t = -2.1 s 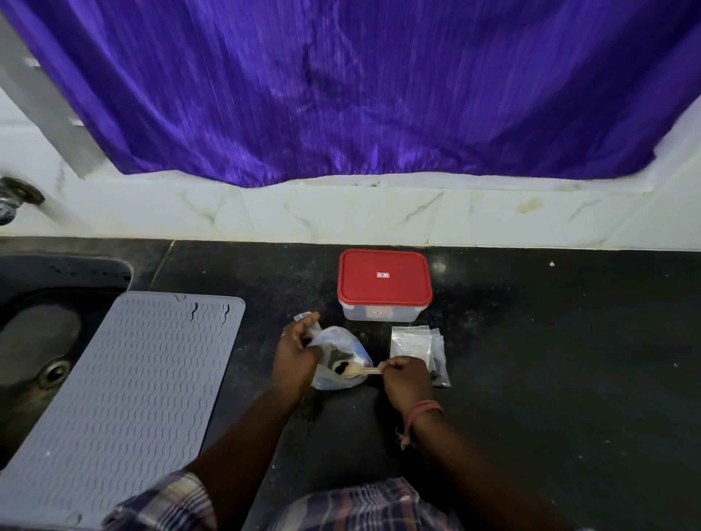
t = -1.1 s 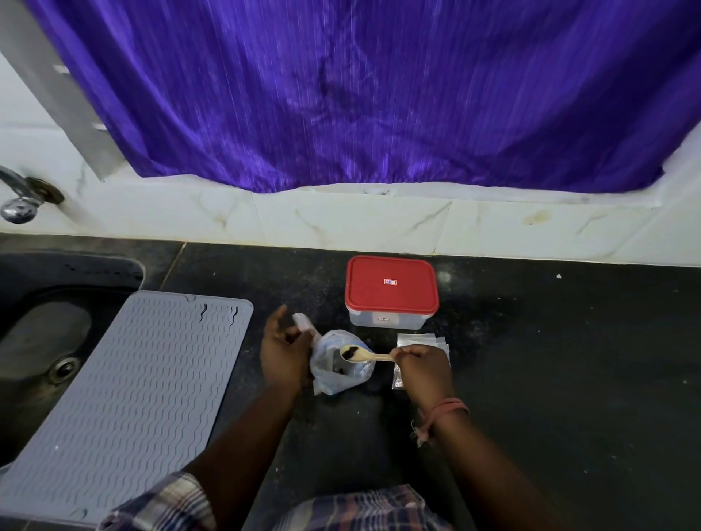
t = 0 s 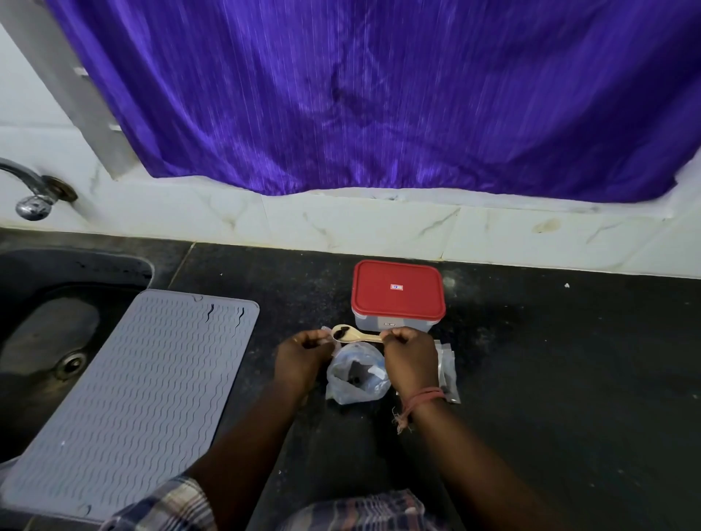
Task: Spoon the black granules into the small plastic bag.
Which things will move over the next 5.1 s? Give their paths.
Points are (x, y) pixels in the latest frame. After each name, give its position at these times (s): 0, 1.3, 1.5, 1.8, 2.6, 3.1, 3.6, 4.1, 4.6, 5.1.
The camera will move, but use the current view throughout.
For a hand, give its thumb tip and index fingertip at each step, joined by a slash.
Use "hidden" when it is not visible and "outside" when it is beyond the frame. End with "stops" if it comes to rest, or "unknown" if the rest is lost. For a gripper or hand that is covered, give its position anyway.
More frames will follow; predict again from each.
small wooden spoon: (360, 336) (350, 334) (375, 328) (385, 368) (354, 350) stops
small clear zip bag: (328, 337) (333, 336) (326, 334) (327, 330) (347, 296) (424, 272) (465, 295) (476, 310) (484, 367) (480, 376)
left hand: (332, 346)/(331, 337) (320, 332)/(314, 318) (315, 334)/(311, 320) (318, 330)/(313, 317) (334, 278)/(342, 269) (425, 252)/(421, 245) (460, 268)/(466, 271) (465, 279)/(466, 281) (472, 345)/(471, 349) (433, 350)/(447, 351)
right hand: (387, 334)/(379, 344) (361, 346)/(354, 335) (404, 327)/(399, 327) (399, 367)/(395, 371) (381, 294)/(377, 271) (437, 248)/(430, 250) (478, 265)/(470, 276) (489, 291)/(490, 284) (492, 348)/(489, 352) (459, 348)/(464, 338)

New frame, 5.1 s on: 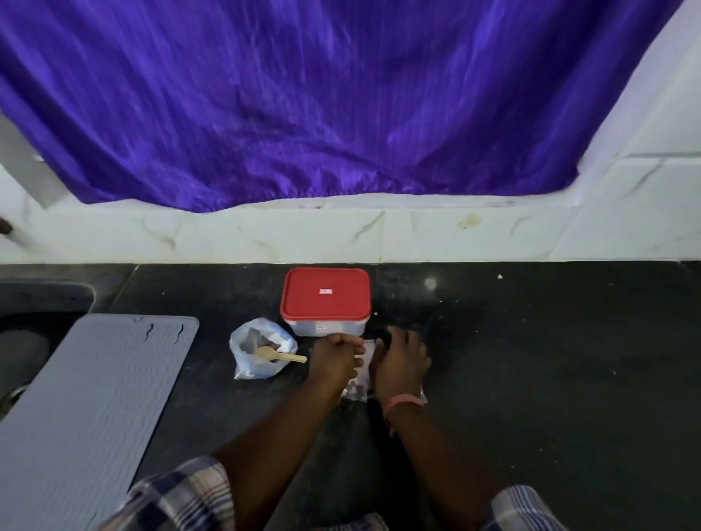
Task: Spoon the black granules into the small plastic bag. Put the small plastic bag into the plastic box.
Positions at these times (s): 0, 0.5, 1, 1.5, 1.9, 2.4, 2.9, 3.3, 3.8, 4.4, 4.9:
small wooden spoon: (280, 356) (273, 356) (314, 298) (306, 302) stops
large clear bag with blue zipper: (261, 349) (255, 345) (265, 350) (255, 352) (241, 356) (253, 357) (228, 358) (262, 347) (230, 344) (220, 338) (253, 321)
small clear zip bag: (373, 370) (346, 375) stops
left hand: (352, 349)/(364, 348) (250, 356)/(220, 370) (256, 353)/(238, 367) (234, 361)/(236, 362) (229, 352)/(238, 345) (218, 342)/(218, 343) (197, 338)/(200, 335) (252, 355)/(251, 348) (198, 318)/(201, 318) (188, 316)/(186, 318) (241, 329)/(247, 321)
right hand: (381, 345)/(389, 334) (289, 359)/(288, 362) (343, 310)/(339, 306) (303, 332)/(313, 333) (251, 356)/(266, 347) (278, 360)/(279, 356) (240, 370)/(241, 356) (288, 335)/(286, 331) (252, 352)/(253, 331) (236, 355)/(245, 329) (297, 326)/(285, 322)

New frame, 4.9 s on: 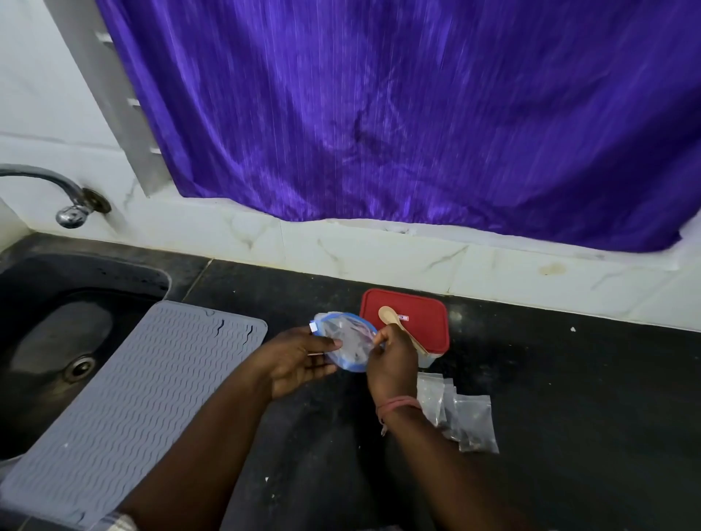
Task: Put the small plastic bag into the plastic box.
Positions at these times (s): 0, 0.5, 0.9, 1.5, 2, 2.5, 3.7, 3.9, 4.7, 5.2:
large clear bag with blue zipper: (347, 340) (314, 347) (323, 350) (335, 347) (343, 327) (349, 323) (356, 352) (353, 369) (347, 333) (341, 326)
left hand: (337, 347)/(340, 339) (289, 343)/(292, 338) (319, 337)/(325, 335) (290, 329)/(309, 344) (304, 337)/(336, 352) (285, 330)/(327, 343) (343, 321)/(343, 325) (356, 330)/(348, 324) (292, 328)/(317, 332) (273, 324)/(311, 335)
right hand: (383, 351)/(375, 346) (349, 358)/(351, 356) (319, 375)/(322, 318) (350, 326)/(344, 306) (372, 295)/(368, 287) (384, 279)/(391, 284) (356, 325)/(359, 320) (351, 316)/(348, 315) (386, 330)/(390, 325) (390, 316)/(396, 316)

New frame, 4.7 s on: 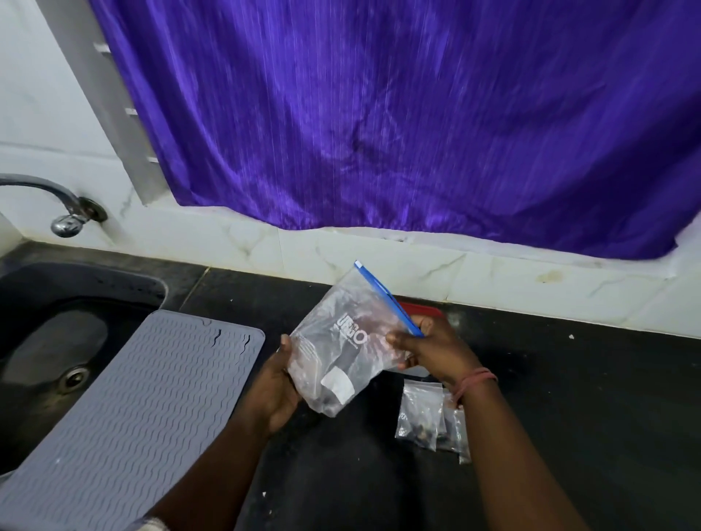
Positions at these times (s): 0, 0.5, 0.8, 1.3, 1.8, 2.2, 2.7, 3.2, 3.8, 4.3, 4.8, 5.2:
large clear bag with blue zipper: (346, 343) (340, 335) (349, 332) (362, 324) (352, 362) (359, 376) (356, 375) (357, 365) (333, 367) (304, 370) (316, 341) (318, 339)
left hand: (290, 338)/(316, 342) (272, 334)/(310, 345) (340, 370)/(341, 367) (344, 413)/(343, 403) (317, 317)/(327, 318) (340, 328)/(341, 328) (341, 327)/(342, 327) (324, 317)/(321, 313) (280, 305)/(285, 309) (298, 354)/(298, 361) (300, 359)/(291, 332) (318, 357)/(317, 334)
right hand: (386, 340)/(390, 335) (390, 326)/(396, 326) (397, 316)/(402, 316) (411, 301)/(411, 306) (383, 341)/(384, 340) (357, 323)/(361, 295) (353, 316)/(343, 311) (379, 324)/(370, 315) (357, 328)/(363, 318) (343, 325)/(331, 313) (316, 368)/(318, 340) (320, 373)/(322, 349)

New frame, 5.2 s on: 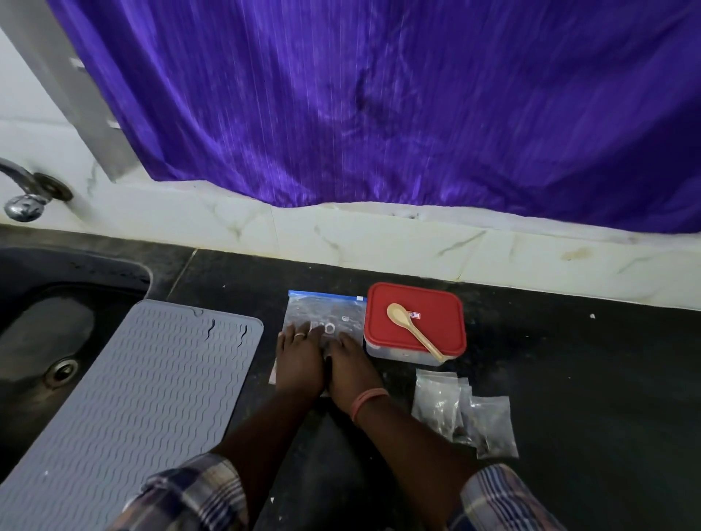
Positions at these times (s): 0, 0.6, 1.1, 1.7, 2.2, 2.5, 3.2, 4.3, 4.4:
small wooden spoon: (414, 331) (420, 334) (516, 375) (553, 417) stops
large clear bag with blue zipper: (322, 331) (307, 342) stops
small clear zip bag: (436, 403) (436, 403) (436, 403) (436, 403) (436, 403) (436, 403) (436, 403) (410, 349) (392, 354)
red plastic box lid: (415, 319) (415, 319) (438, 328) (428, 343) (421, 342) (425, 338) (485, 319) (486, 332) (486, 332)
clear plastic box: (406, 355) (406, 355) (426, 356) (392, 374) (443, 379) (380, 367) (408, 350) (407, 376) (404, 377)
left hand: (323, 351)/(321, 324) (399, 351)/(394, 326) (413, 349)/(383, 323) (367, 363)/(365, 350) (372, 348)/(393, 353) (380, 344)/(395, 351) (372, 372)/(356, 366) (356, 351)/(350, 345) (352, 345)/(351, 331)
right hand: (325, 368)/(326, 341) (431, 350)/(427, 338) (495, 379)/(504, 381) (396, 374)/(411, 343) (380, 359)/(380, 340) (377, 348)/(379, 346) (499, 331)/(517, 336) (413, 334)/(411, 340) (399, 337)/(391, 342)

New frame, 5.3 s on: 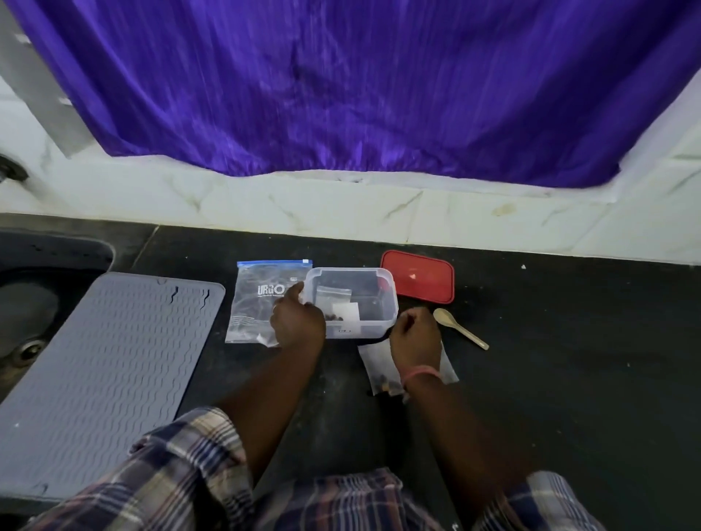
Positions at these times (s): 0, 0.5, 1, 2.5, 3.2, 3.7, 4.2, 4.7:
small clear zip bag: (447, 368) (447, 368) (447, 368) hidden (452, 344) (369, 279) (370, 294) (371, 308)
small clear zip bag: (379, 368) (374, 368) (354, 353) (375, 280) (342, 309) hidden hidden hidden
left hand: (305, 304)/(298, 283) (305, 320)/(300, 295) (310, 311)/(316, 295) (363, 277)/(353, 281) (405, 297)/(415, 309) (355, 282)/(348, 286) (354, 300)/(340, 289) (362, 273)/(363, 278)
right hand: (404, 316)/(401, 322) (387, 357)/(394, 348) (360, 340)/(363, 338) (382, 267)/(377, 272) (449, 345)/(449, 351) (372, 279)/(374, 283) (367, 280)/(365, 282) (404, 277)/(396, 283)

